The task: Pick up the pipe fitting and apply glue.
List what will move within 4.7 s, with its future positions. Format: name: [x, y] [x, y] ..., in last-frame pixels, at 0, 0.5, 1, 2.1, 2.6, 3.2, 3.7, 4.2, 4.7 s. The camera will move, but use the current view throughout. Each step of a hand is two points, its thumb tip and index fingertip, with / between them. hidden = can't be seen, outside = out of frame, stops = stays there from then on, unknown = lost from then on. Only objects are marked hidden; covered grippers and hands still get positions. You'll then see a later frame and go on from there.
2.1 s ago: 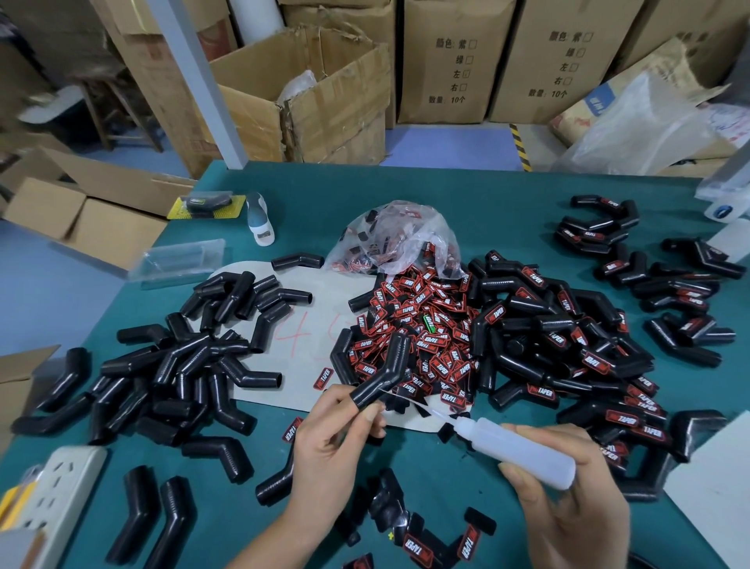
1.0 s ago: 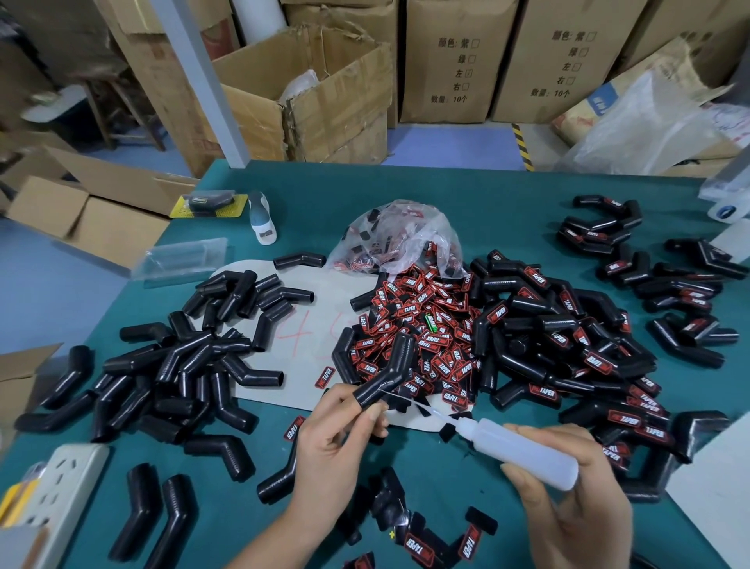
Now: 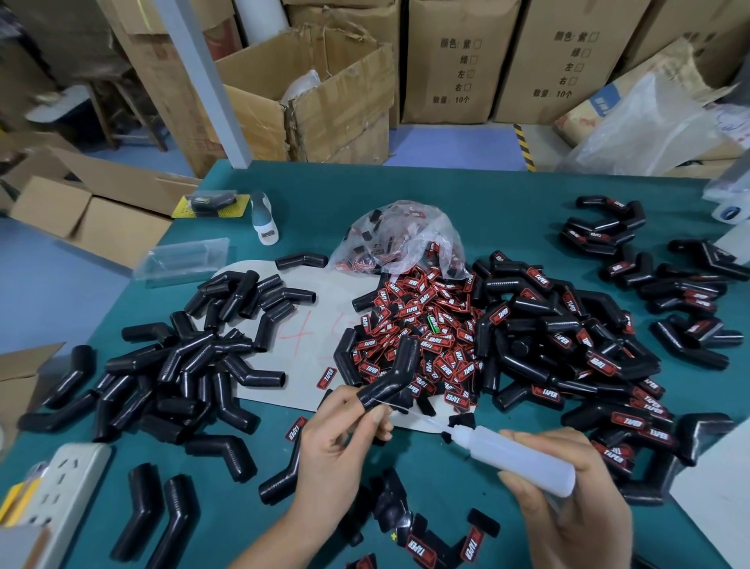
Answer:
translucent glue bottle with needle nozzle: [518, 459] [519, 459] [519, 458] [522, 458] [531, 453] [530, 453] [529, 457] [536, 453] [534, 454]
right hand: [505, 471]/[517, 445] [506, 467]/[519, 441] [508, 460]/[513, 438] [509, 473]/[519, 447] [521, 457]/[533, 430] [526, 455]/[530, 432] [518, 464]/[532, 437] [537, 453]/[539, 431] [534, 457]/[539, 433]

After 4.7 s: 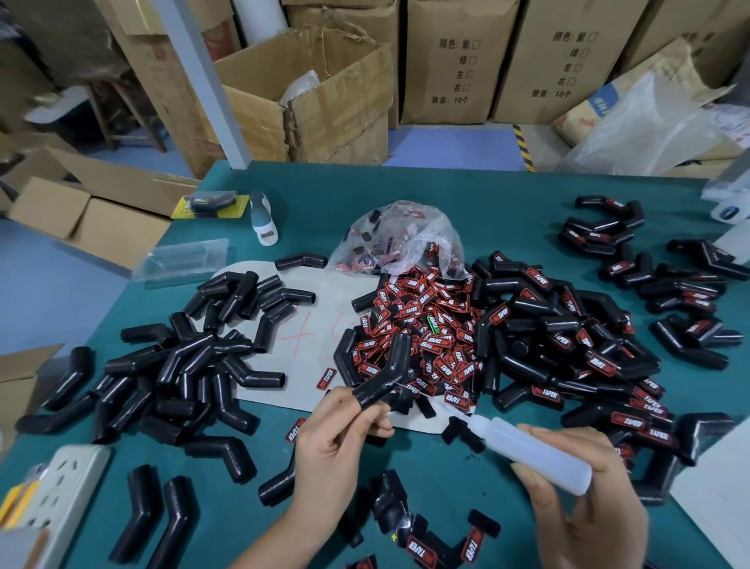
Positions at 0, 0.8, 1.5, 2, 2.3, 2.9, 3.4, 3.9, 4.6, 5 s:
right hand: [534, 457]/[539, 434] [530, 457]/[533, 433] [527, 457]/[530, 435] [530, 455]/[533, 434] [529, 453]/[535, 433] [530, 455]/[534, 433] [523, 456]/[524, 436] [519, 459]/[518, 440] [522, 457]/[522, 437] [510, 461]/[521, 439]

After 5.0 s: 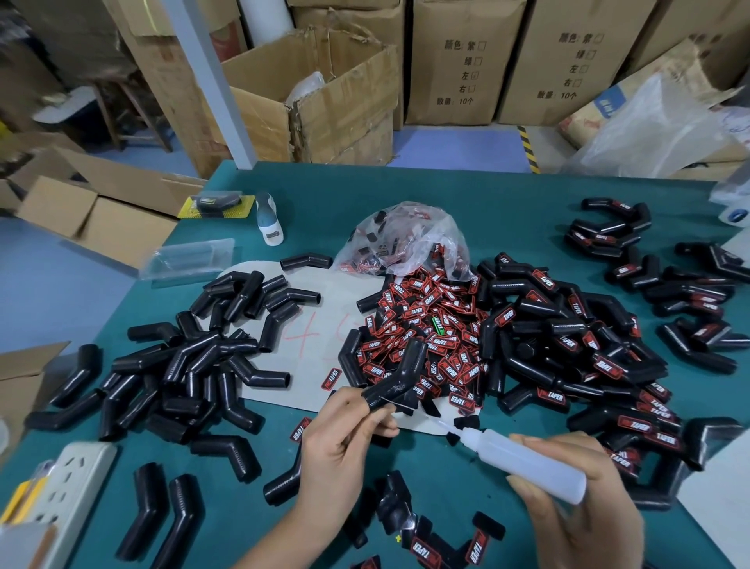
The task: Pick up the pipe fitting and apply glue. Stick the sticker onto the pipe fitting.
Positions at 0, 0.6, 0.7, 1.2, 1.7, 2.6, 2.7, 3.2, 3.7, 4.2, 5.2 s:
black angled pipe fitting: [402, 379] [406, 385] [410, 388] [406, 389] [388, 384] [373, 423] [370, 417] [382, 383] [372, 388] [372, 400] [379, 401]
translucent glue bottle with needle nozzle: [529, 465] [559, 417] [548, 414] [524, 416] [535, 426] stops
red and black TAPER sticker: hidden hidden hidden hidden hidden hidden [424, 428] [443, 420] [448, 417] [438, 427] [427, 429]
left hand: [378, 404]/[393, 411] [377, 400]/[395, 402] [378, 402]/[397, 397] [373, 396]/[397, 388] [355, 389]/[370, 381] [375, 394]/[385, 383] [369, 387]/[384, 378] [379, 404]/[384, 363] [364, 402]/[370, 377] [378, 411]/[375, 379] [386, 413]/[377, 378]
right hand: [517, 463]/[527, 442] [541, 433]/[581, 411] [528, 434]/[552, 397] [516, 432]/[524, 392] [583, 440]/[587, 437] [428, 423]/[425, 419] [428, 428]/[421, 417] [439, 429]/[441, 420] [451, 425]/[449, 417] [440, 418]/[438, 419] [429, 436]/[433, 433]

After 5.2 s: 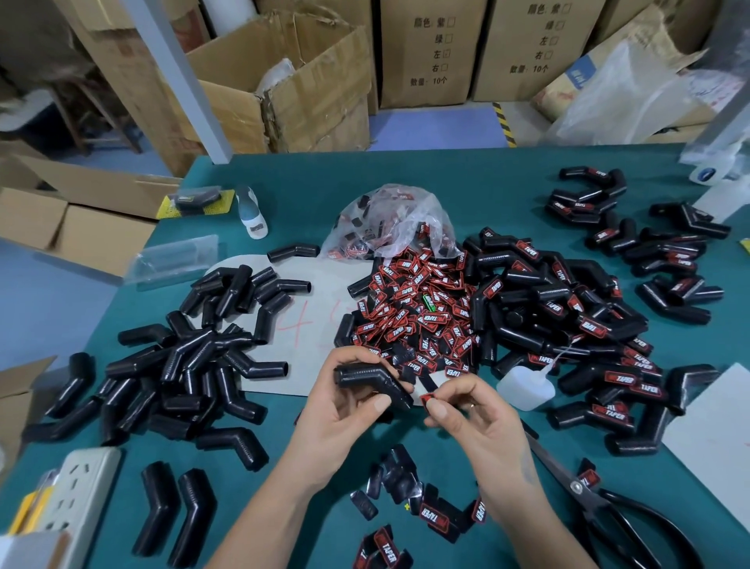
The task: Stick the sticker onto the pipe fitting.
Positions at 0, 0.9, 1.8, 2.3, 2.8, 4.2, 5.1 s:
black angled pipe fitting: [377, 379] [387, 388] [395, 395] stops
red and black TAPER sticker: [427, 400] [435, 406] [421, 423] [419, 423] stops
left hand: [386, 390]/[374, 358] [394, 404]/[388, 361] [399, 417]/[398, 360] stops
right hand: [429, 406]/[433, 404] [433, 404]/[435, 405] [418, 415]/[425, 418] [417, 418]/[425, 420] [419, 414]/[424, 417] [418, 410]/[425, 418] [418, 407]/[425, 414]

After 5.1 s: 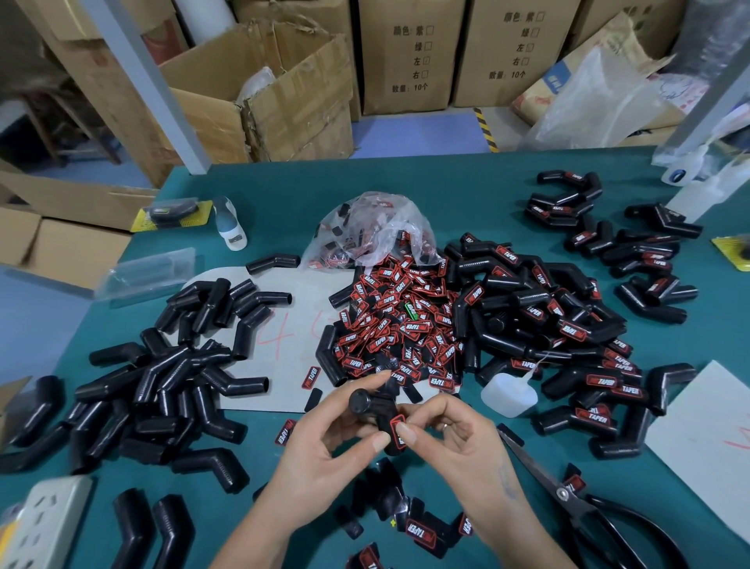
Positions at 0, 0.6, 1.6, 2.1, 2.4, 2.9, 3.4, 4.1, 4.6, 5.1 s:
black angled pipe fitting: [380, 409] [380, 412] [371, 415] [372, 418] [373, 418] [373, 419] [378, 426] [380, 426] [382, 420] [377, 416]
left hand: [385, 431]/[381, 375] [384, 433]/[381, 377] [381, 421]/[365, 396] [382, 416]/[367, 397] [382, 417]/[364, 399] [384, 425]/[369, 403] [383, 427]/[379, 399] [385, 428]/[380, 400] [385, 428]/[386, 404] [379, 416]/[378, 399]
right hand: [397, 422]/[406, 428] [397, 426]/[407, 432] [392, 434]/[393, 425] [395, 435]/[398, 434] [394, 441]/[399, 441] [390, 443]/[394, 436] [394, 438]/[393, 427] [395, 437]/[397, 431] [395, 435]/[392, 423] [398, 430]/[388, 419]

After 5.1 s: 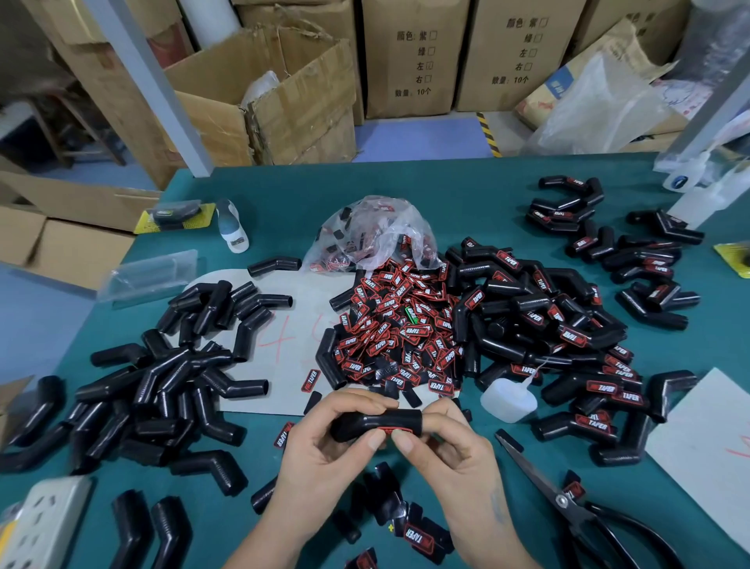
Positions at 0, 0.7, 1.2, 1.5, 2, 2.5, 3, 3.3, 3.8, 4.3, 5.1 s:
black angled pipe fitting: [375, 421] [370, 420] [367, 422] [366, 421] [363, 428] [361, 431] [358, 429] [358, 428] [365, 430] [370, 438] [374, 426]
left hand: [377, 421]/[377, 404] [373, 417]/[372, 398] [376, 418]/[377, 403] [375, 418]/[379, 402] [370, 426]/[383, 416] [371, 425]/[394, 424] [369, 420]/[393, 418] [368, 422]/[393, 418] [373, 426]/[399, 415] [381, 433]/[408, 416] [380, 435]/[401, 397]
right hand: [396, 435]/[386, 424] [399, 426]/[385, 421] [394, 429]/[382, 422] [394, 430]/[381, 424] [394, 433]/[383, 450] [402, 426]/[387, 442] [399, 432]/[384, 444] [397, 434]/[381, 434] [392, 437]/[391, 439] stops

